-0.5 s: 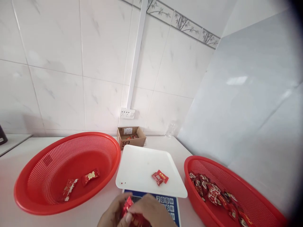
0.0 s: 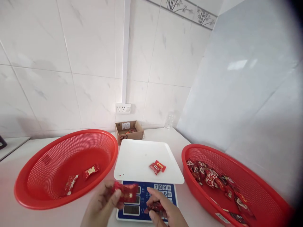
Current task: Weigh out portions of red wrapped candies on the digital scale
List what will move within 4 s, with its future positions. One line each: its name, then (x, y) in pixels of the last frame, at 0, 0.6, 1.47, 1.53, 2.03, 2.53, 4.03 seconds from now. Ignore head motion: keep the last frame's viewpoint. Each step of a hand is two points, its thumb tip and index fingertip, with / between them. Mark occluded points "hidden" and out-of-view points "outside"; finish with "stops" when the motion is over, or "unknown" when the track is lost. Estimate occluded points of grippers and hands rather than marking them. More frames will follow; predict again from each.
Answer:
red candy packet with gold print: (125, 192) (59, 178) stops
dark red wrapped candy: hidden (148, 202) (138, 206) (137, 206) (133, 210) hidden (80, 175)
small red candy with white lettering: (155, 168) (155, 168) (155, 168) (155, 168) (155, 168) (155, 168) (137, 177)
small red candy with yellow lettering: (160, 166) (160, 166) (160, 166) (160, 166) (160, 166) (159, 166) (153, 176)
left hand: (120, 188)/(117, 188) (140, 202)/(140, 191) (144, 209)/(145, 206) (144, 209)/(143, 206) (135, 205)/(136, 209) (98, 167)/(95, 157) (137, 174)/(137, 175)

